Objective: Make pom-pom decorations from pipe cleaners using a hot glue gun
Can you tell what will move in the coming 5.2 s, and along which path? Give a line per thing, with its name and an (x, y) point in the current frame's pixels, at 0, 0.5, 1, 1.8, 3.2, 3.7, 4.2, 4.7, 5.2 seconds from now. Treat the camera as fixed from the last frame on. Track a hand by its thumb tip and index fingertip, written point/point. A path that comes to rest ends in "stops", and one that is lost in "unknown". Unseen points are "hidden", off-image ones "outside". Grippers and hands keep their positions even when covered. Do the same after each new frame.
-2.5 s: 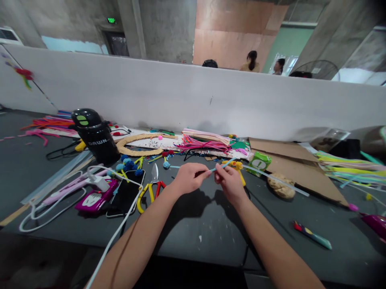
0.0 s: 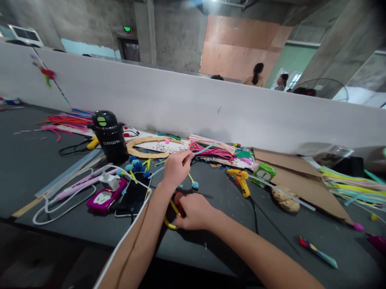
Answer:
light blue pipe cleaner: (193, 156) (193, 156) (188, 150) (196, 156) (200, 160) (201, 159) (200, 160) (197, 154) (218, 176)
scissors with yellow and red handles: (176, 208) (190, 207) (224, 177) (228, 180) (223, 183) (223, 183) (223, 184) (220, 186) (223, 194)
left hand: (193, 155)/(195, 156) (193, 156)/(195, 156) (189, 153)/(189, 151) (194, 161)/(198, 161) (199, 163)/(201, 160) (199, 164)/(201, 162) (199, 163)/(200, 165) (197, 158)/(198, 156) (215, 179)/(217, 180)
right hand: (180, 218)/(179, 205) (191, 215)/(199, 208) (219, 190)/(223, 185) (221, 187)/(228, 187) (218, 189)/(224, 191) (217, 190)/(225, 192) (217, 192)/(226, 194) (221, 192)/(227, 190) (227, 184)/(227, 179)

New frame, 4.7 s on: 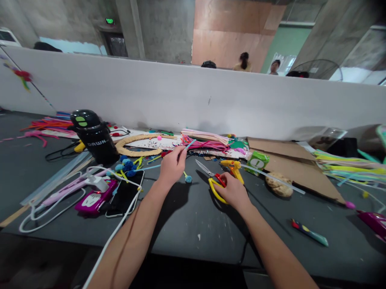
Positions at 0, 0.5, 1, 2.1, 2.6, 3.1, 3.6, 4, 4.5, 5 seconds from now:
light blue pipe cleaner: (186, 149) (209, 169) (211, 172) (212, 170) (213, 172) (213, 175) stops
scissors with yellow and red handles: (213, 178) (215, 186) stops
left hand: (186, 152)/(188, 150) (205, 172)/(209, 173) (210, 175)/(209, 175) (211, 173)/(211, 173) (210, 174)/(213, 174) (212, 178)/(216, 176) (211, 177)/(214, 177) stops
right hand: (215, 184)/(220, 182) (218, 176)/(218, 171) (218, 175)/(218, 177) (219, 173)/(214, 174) (216, 174)/(214, 174) (215, 175)/(216, 176) (217, 174)/(218, 175) (216, 176)/(213, 172) (216, 176)/(214, 175) (217, 175)/(215, 175)

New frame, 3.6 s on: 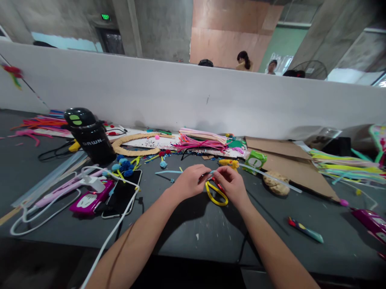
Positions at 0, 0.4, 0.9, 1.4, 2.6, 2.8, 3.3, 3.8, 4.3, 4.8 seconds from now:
left hand: (210, 177)/(213, 176) (209, 176)/(211, 179) (210, 178)/(213, 179) (210, 177)/(211, 178) (213, 179)/(212, 184) (213, 178)/(213, 183) (214, 173)/(213, 175) (213, 175)/(213, 177) (214, 175)/(212, 179) (213, 171)/(212, 175)

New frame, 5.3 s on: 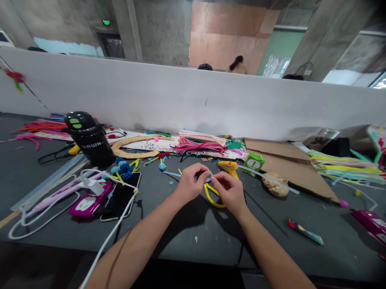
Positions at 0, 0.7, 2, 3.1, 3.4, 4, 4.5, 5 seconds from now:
light blue pipe cleaner: (211, 176) (176, 179) (211, 172) stops

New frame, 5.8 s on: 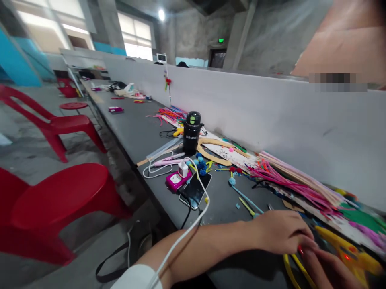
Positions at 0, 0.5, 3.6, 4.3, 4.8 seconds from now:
light blue pipe cleaner: (253, 205) (257, 199) (259, 193) (304, 217) (303, 218)
left hand: (317, 245)/(312, 246) (314, 240)/(315, 244) (303, 216)/(298, 221) (304, 214)/(300, 217) (305, 218)/(299, 219)

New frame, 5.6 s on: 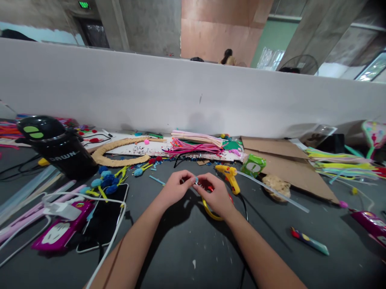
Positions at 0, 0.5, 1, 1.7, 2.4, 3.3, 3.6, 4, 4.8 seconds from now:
light blue pipe cleaner: (196, 180) (197, 181) (198, 179) (199, 178) (199, 178) (197, 174) (197, 176) (194, 171) (149, 197)
left hand: (196, 179)/(196, 184) (196, 181)/(196, 185) (196, 179)/(195, 184) (198, 180)/(201, 181) (198, 179)/(197, 186) (194, 175)/(195, 180) (195, 176)/(196, 180) (190, 171)/(191, 175) (191, 174)/(193, 176)
right hand: (197, 185)/(197, 182) (200, 181)/(200, 185) (201, 182)/(199, 185) (203, 178)/(203, 183) (203, 178)/(202, 183) (204, 175)/(201, 179) (201, 179)/(200, 180) (204, 180)/(206, 184) (204, 186)/(208, 189)

